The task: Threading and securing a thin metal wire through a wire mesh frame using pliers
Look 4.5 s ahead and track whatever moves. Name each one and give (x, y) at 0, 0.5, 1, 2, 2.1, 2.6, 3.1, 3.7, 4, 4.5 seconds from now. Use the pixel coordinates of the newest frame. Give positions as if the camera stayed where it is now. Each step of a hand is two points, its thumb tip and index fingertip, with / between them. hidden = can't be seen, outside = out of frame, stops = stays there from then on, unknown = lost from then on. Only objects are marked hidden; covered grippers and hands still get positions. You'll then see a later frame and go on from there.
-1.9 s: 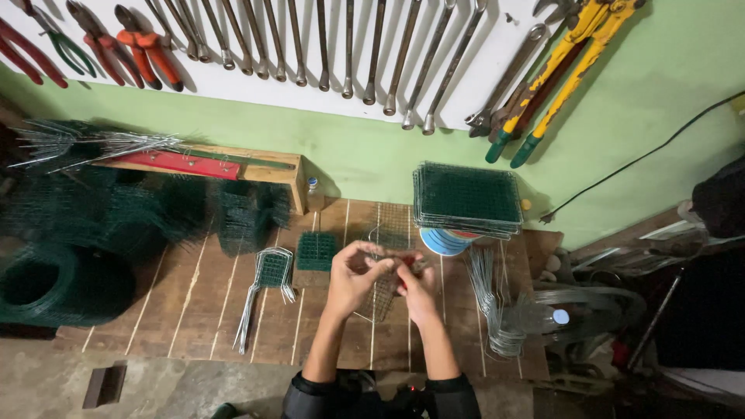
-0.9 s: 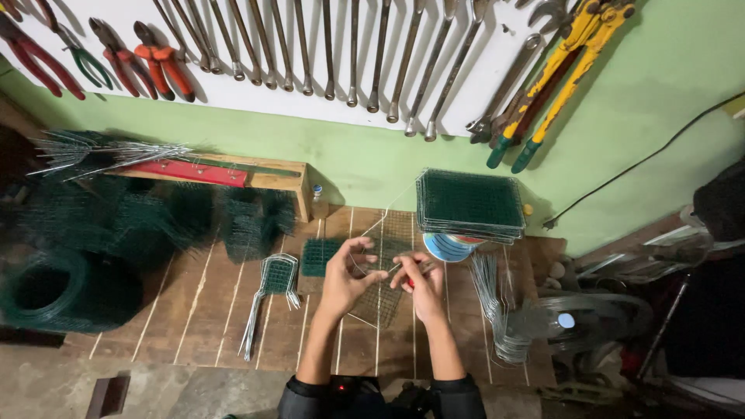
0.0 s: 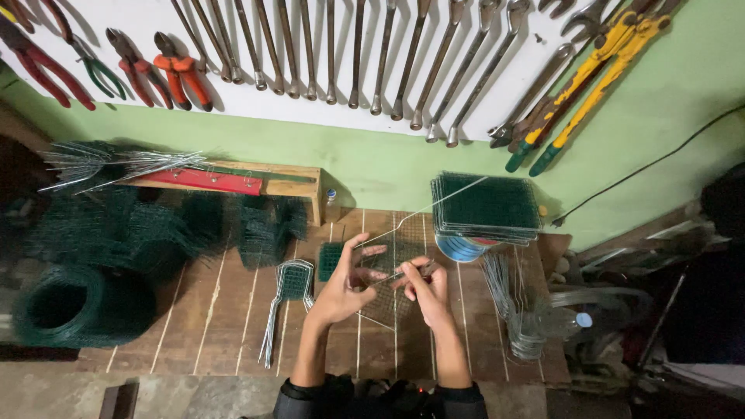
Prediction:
long bent metal wire: (382, 235) (379, 232) (370, 231) (364, 232) (364, 232) (353, 227) (355, 231) (369, 235) stops
left hand: (373, 290)/(368, 235) (379, 271)/(372, 236) (377, 271)/(363, 227) (372, 275)/(357, 232) (373, 276)/(357, 233) (364, 272)/(343, 231) (367, 275)/(346, 230) (373, 284)/(361, 235) stops
right hand: (406, 265)/(404, 271) (398, 262)/(400, 245) (406, 259)/(399, 247) (399, 266)/(395, 257) (398, 267)/(395, 257) (405, 265)/(410, 255) (396, 267)/(391, 263) (403, 270)/(402, 267) (407, 275)/(409, 271) (407, 275)/(407, 272)

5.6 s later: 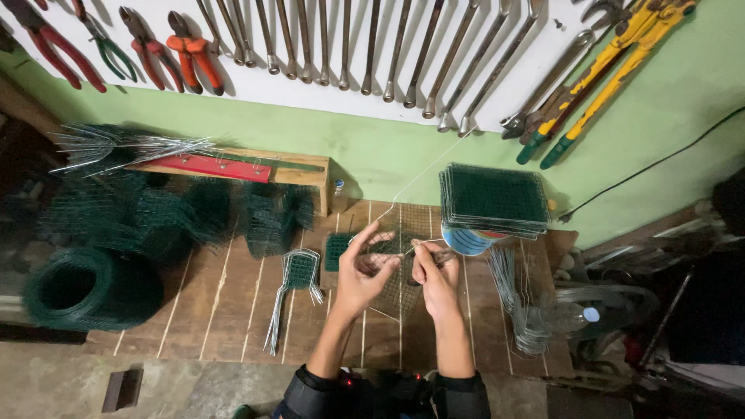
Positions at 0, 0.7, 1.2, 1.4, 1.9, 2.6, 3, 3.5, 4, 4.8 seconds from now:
small red-handled pliers: (432, 260) (423, 268) (420, 261) (418, 258) (417, 257) (417, 255) (417, 255) (417, 256) (421, 261) (419, 264)
left hand: (394, 261)/(376, 221) (386, 254)/(362, 217) stops
right hand: (418, 248)/(411, 247) (425, 252)/(412, 249) (419, 254)/(409, 253) (415, 253)/(406, 252) (414, 252)/(406, 254) (413, 252)/(405, 255) (412, 252)/(405, 254) (412, 253)/(407, 253) (414, 257)/(414, 252) (413, 263)/(411, 270)

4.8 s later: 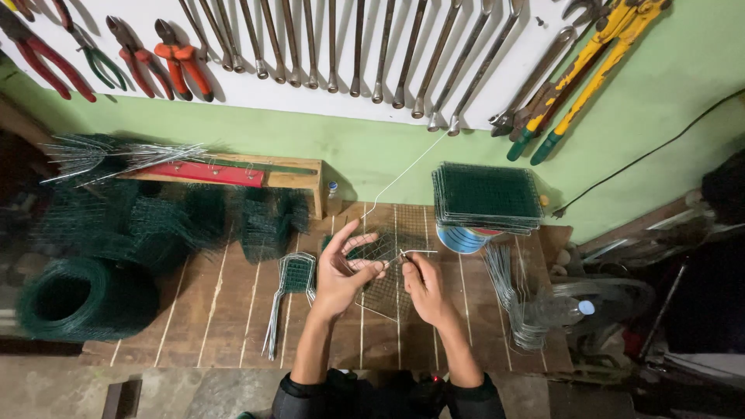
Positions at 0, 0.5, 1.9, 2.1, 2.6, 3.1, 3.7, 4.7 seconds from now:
long bent metal wire: (367, 215) (372, 219) (375, 220) (377, 218) (380, 220) (375, 214) (378, 218) (391, 223)
left hand: (376, 265)/(357, 221) (377, 270)/(361, 222) (381, 271)/(365, 225) (382, 271)/(365, 225) (381, 270)/(367, 228) (379, 268)/(362, 222) (378, 269)/(365, 224) (377, 258)/(372, 242)
right hand: (405, 264)/(403, 272) (409, 264)/(410, 254) (407, 265)/(409, 258) (408, 264)/(410, 255) (408, 263)/(410, 259) (408, 267)/(403, 261) (404, 262)/(404, 257) (410, 256)/(395, 268)

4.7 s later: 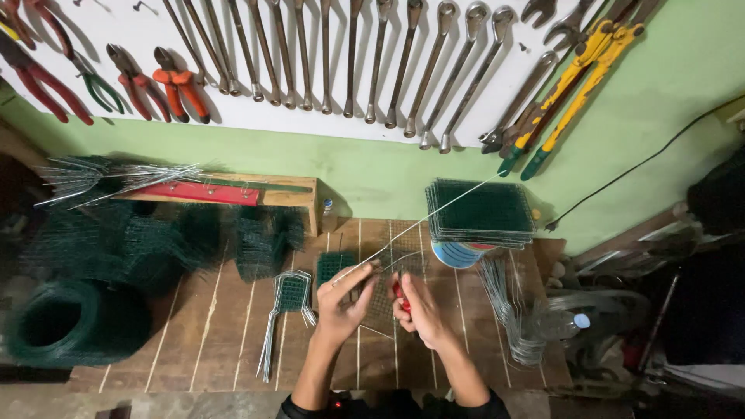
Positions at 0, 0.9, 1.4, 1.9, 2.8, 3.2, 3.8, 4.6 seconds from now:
wire mesh piece: (387, 279) (388, 282) (384, 282) (387, 283) (387, 283) (388, 285) (387, 282) (408, 284)
long bent metal wire: (389, 244) (392, 248) (367, 238) (369, 237) (370, 238) (356, 230) (367, 240) (390, 265)
small red-handled pliers: (400, 297) (401, 295) (405, 291) (416, 294) (418, 295) (429, 283) (430, 275) (447, 284)
left hand: (376, 279)/(370, 263) (377, 284)/(373, 268) (375, 287)/(354, 248) (376, 290)/(356, 244) (376, 294)/(355, 247) (371, 286)/(343, 241) (371, 281)/(352, 251) (402, 298)/(376, 250)
right hand: (408, 277)/(394, 289) (406, 276)/(396, 294) (403, 280)/(402, 301) (409, 287)/(408, 282) (408, 285)/(413, 282) (411, 277)/(414, 274) (413, 269)/(408, 272) (441, 270)/(435, 274)

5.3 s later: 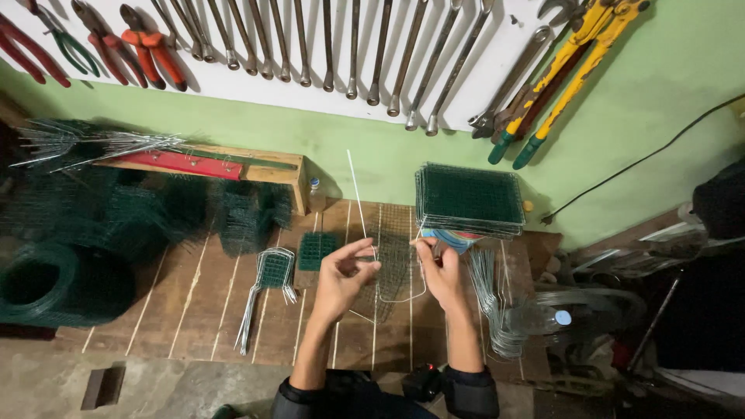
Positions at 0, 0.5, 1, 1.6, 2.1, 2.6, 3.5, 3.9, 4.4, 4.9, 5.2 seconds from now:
long bent metal wire: (374, 253) (367, 262) (376, 265) (375, 265) (371, 266) (371, 275) (373, 276) (373, 276) (373, 276) (369, 274) (367, 270)
small red-handled pliers: (435, 255) (437, 263) (432, 268) (429, 267) (430, 268) (431, 269) (429, 275) (430, 272) (429, 274) stops
left hand: (377, 266)/(372, 241) (367, 262)/(349, 245) (380, 269)/(356, 259) (376, 268)/(352, 267) (370, 269)/(348, 262) (363, 267)/(352, 252) (372, 273)/(353, 253) (375, 275)/(359, 256) (379, 277)/(363, 257) (376, 271)/(361, 265) (350, 259)/(361, 264)
right hand: (419, 245)/(413, 246) (423, 255)/(418, 249) (439, 246)/(433, 244) (426, 248)/(417, 246) (423, 252)/(420, 244) (420, 254)/(414, 243) (426, 253)/(416, 244) (422, 253)/(418, 259) stops

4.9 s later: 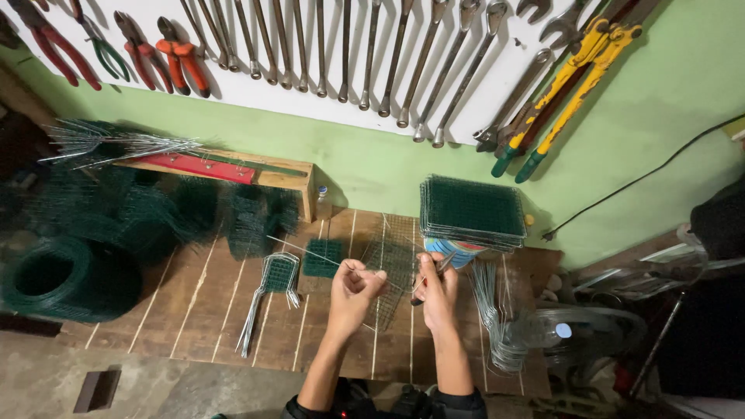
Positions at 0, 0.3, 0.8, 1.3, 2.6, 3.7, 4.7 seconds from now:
wire mesh piece: (388, 271) (388, 271) (385, 270) (377, 267) (365, 266) stops
long bent metal wire: (372, 277) (371, 273) (370, 275) (362, 279) (350, 267) stops
small red-handled pliers: (428, 280) (426, 281) (424, 276) (416, 267) (405, 266) stops
left hand: (379, 274)/(365, 268) (355, 261)/(365, 266) (362, 264)/(360, 268) (360, 270)/(352, 267) (351, 260)/(336, 246) (352, 258)/(344, 252) (350, 255)/(347, 253)
right hand: (425, 258)/(420, 261) (424, 256)/(418, 260) (418, 255)/(415, 258) (406, 249)/(401, 257) (383, 265)/(397, 232) (374, 259)/(393, 228) (373, 260)/(394, 228)

